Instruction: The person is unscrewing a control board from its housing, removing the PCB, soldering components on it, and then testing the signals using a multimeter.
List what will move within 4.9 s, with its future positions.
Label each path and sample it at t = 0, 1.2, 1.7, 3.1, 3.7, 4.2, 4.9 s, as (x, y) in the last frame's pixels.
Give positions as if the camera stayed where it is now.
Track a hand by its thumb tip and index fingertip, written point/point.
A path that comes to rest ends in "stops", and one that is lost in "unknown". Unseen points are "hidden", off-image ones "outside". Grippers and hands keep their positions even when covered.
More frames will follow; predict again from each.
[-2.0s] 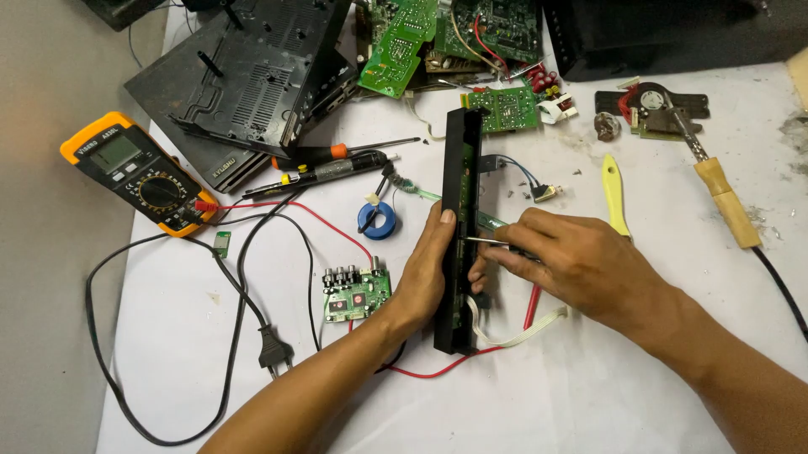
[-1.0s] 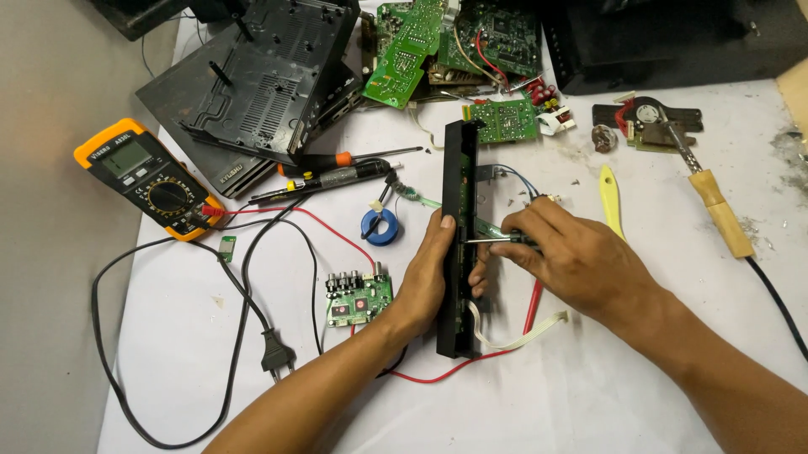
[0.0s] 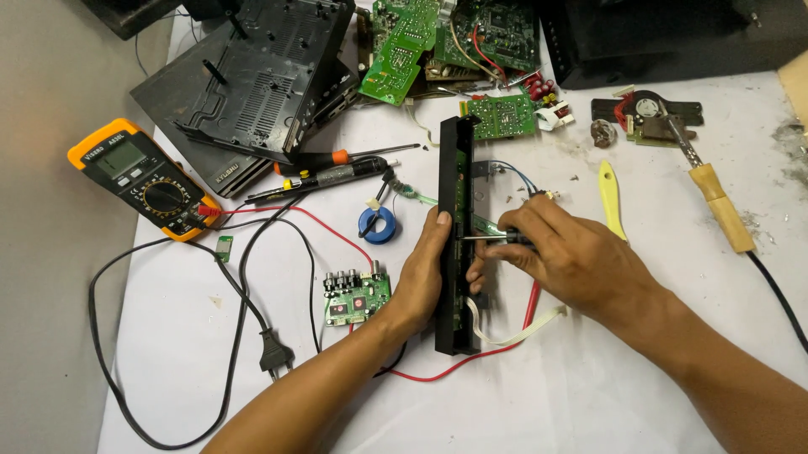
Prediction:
black-handled screwdriver: (511, 237) (525, 223) (508, 241) stops
left hand: (448, 212)/(470, 220) (446, 217)/(471, 206) (452, 220)/(482, 212) stops
right hand: (487, 255)/(508, 227) (493, 227)/(495, 221) (467, 244)/(469, 233) (472, 248)/(474, 233) stops

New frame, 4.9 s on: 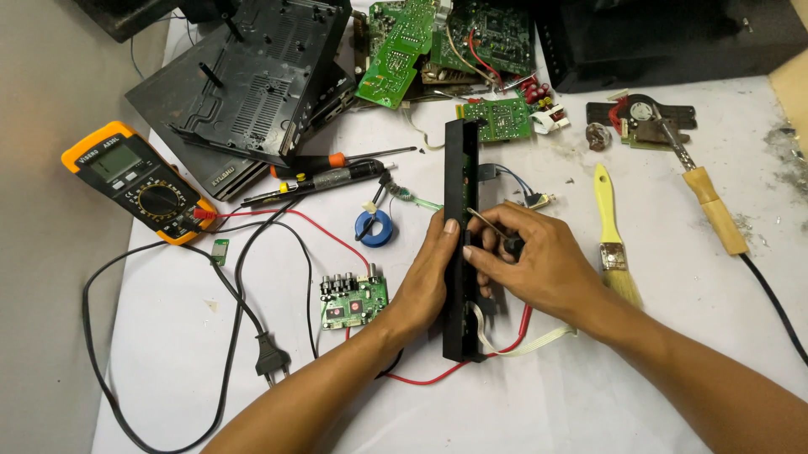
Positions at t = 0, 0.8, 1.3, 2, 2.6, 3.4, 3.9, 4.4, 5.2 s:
long black housing with green control board: (461, 240) (462, 239) (453, 231) (445, 226) (445, 201) (441, 198) (444, 201) (442, 201) (438, 202)
black-handled screwdriver: (508, 240) (507, 240) (529, 220) (572, 241) (618, 303) (505, 314) (501, 313) (505, 303) (503, 299)
left hand: (453, 225)/(476, 212) (462, 229)/(475, 209) (436, 217)/(457, 206) (426, 229)/(451, 218) (419, 208)/(464, 211) (426, 219)/(443, 182) (430, 218)/(440, 172) (429, 218)/(437, 173) (426, 218)/(433, 179)
right hand: (467, 255)/(470, 238) (475, 252)/(479, 241) (498, 232)/(500, 215) (554, 239)/(533, 200) (588, 318)/(607, 282) (494, 307)/(492, 305) (474, 324)/(493, 303) (486, 316)/(486, 299) (470, 327)/(486, 276)

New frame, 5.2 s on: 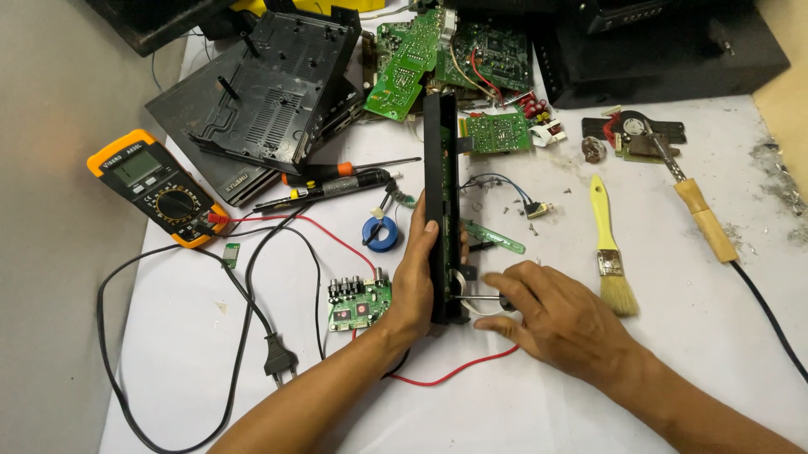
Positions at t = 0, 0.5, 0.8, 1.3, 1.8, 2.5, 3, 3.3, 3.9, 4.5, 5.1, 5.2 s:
right hand: (474, 327)/(489, 278) (502, 295)/(481, 292) (483, 305)/(493, 287) (484, 306)/(495, 288) (479, 319)/(487, 282) (486, 307)/(495, 284) (480, 316)/(487, 287) (485, 314)/(487, 298) (488, 306)/(489, 289) (487, 312)/(487, 289) (489, 300)/(489, 281) (484, 308)/(487, 288)

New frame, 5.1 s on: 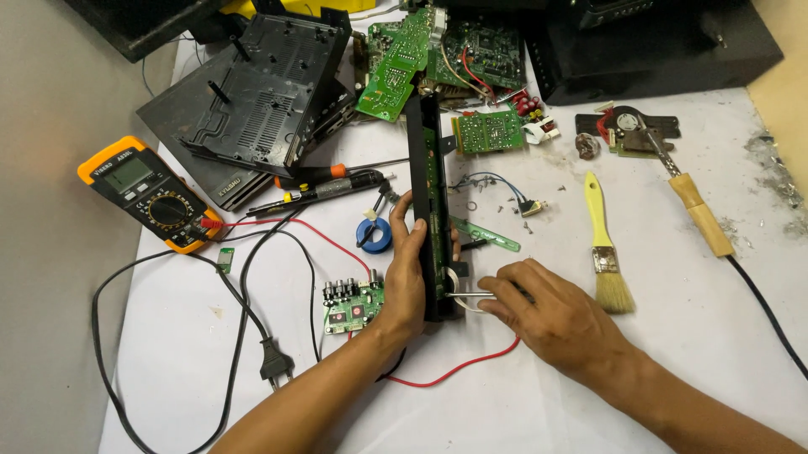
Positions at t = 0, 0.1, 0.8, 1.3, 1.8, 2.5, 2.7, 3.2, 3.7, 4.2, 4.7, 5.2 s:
black-handled screwdriver: (497, 295) (500, 296) (500, 296) (498, 299) (499, 293) (501, 298) (515, 283) (493, 293) (511, 300) (486, 304) (488, 306) (500, 306)
left hand: (419, 222)/(417, 192) (420, 222)/(418, 192) (417, 222)/(419, 192) (417, 222)/(417, 193) (418, 221)/(418, 191) (419, 221)/(419, 193) (417, 221)/(415, 193) (427, 230)/(425, 197) stops
right hand: (483, 299)/(483, 281) (478, 308)/(481, 288) (481, 309)/(485, 277) (501, 296)/(472, 295) (472, 315)/(477, 277) (502, 291)/(476, 291) (518, 274)/(485, 274) (473, 303)/(471, 269) (478, 299)/(473, 280) (469, 301)/(467, 292) (470, 304)/(468, 291) (474, 298)/(473, 285)

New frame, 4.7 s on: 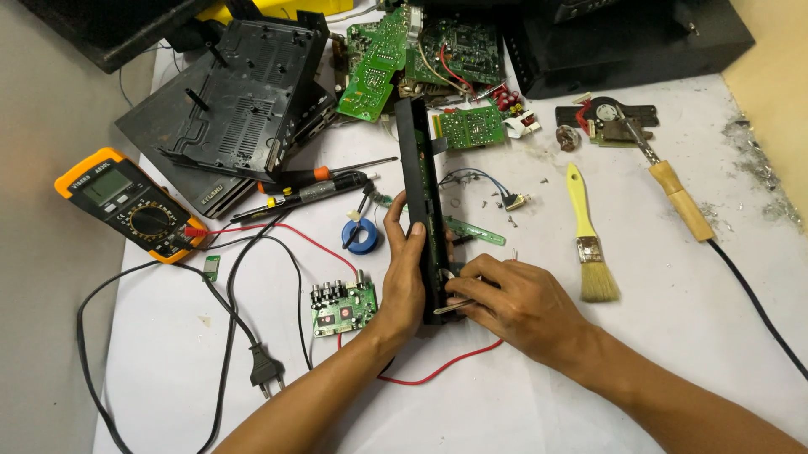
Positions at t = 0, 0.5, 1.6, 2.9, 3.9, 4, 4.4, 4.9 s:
long black housing with green control board: (424, 211) (422, 211) (421, 210) (420, 209) (411, 193) (412, 191) (420, 187) (425, 189)
black-handled screwdriver: (472, 301) (483, 301) (540, 227) (545, 223) (495, 277) (493, 279) (485, 285) (484, 288)
left hand: (413, 231)/(408, 197) (413, 231)/(408, 198) (410, 230)/(409, 201) (407, 228)/(408, 200) (401, 221)/(395, 183) (402, 219)/(396, 181) (406, 220)/(402, 176) (413, 224)/(404, 177)
right hand: (454, 300)/(452, 287) (458, 294)/(456, 281) (530, 227)/(528, 212) (529, 223)/(527, 203) (484, 285)/(481, 269) (480, 287)/(478, 272) (471, 293)/(469, 275) (469, 296)/(466, 277)

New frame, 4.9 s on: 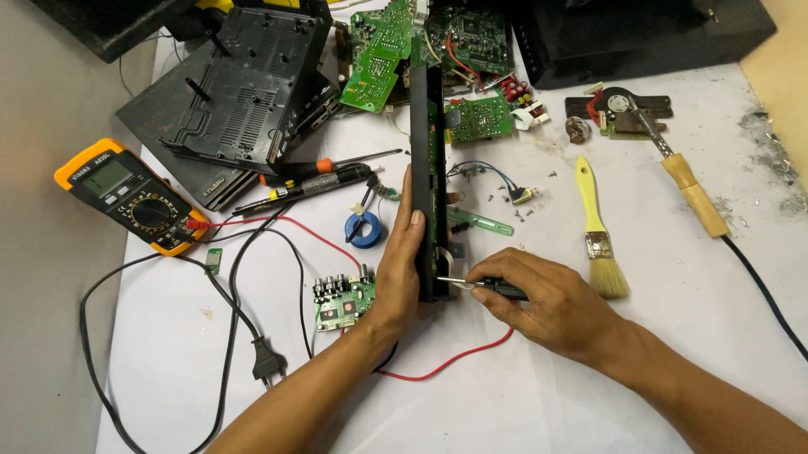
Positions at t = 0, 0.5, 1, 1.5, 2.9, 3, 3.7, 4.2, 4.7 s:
black-handled screwdriver: (490, 285) (495, 286) (492, 288) (486, 288) (491, 272) (491, 275) (502, 259) (468, 273) (471, 275)
right hand: (474, 293)/(471, 274) (486, 272)/(469, 279) (478, 291)/(469, 279) (475, 299)/(471, 269) (478, 282)/(464, 263) (474, 288)/(464, 258) (487, 269)/(482, 247) (443, 278)/(443, 262) (444, 281)/(437, 261)

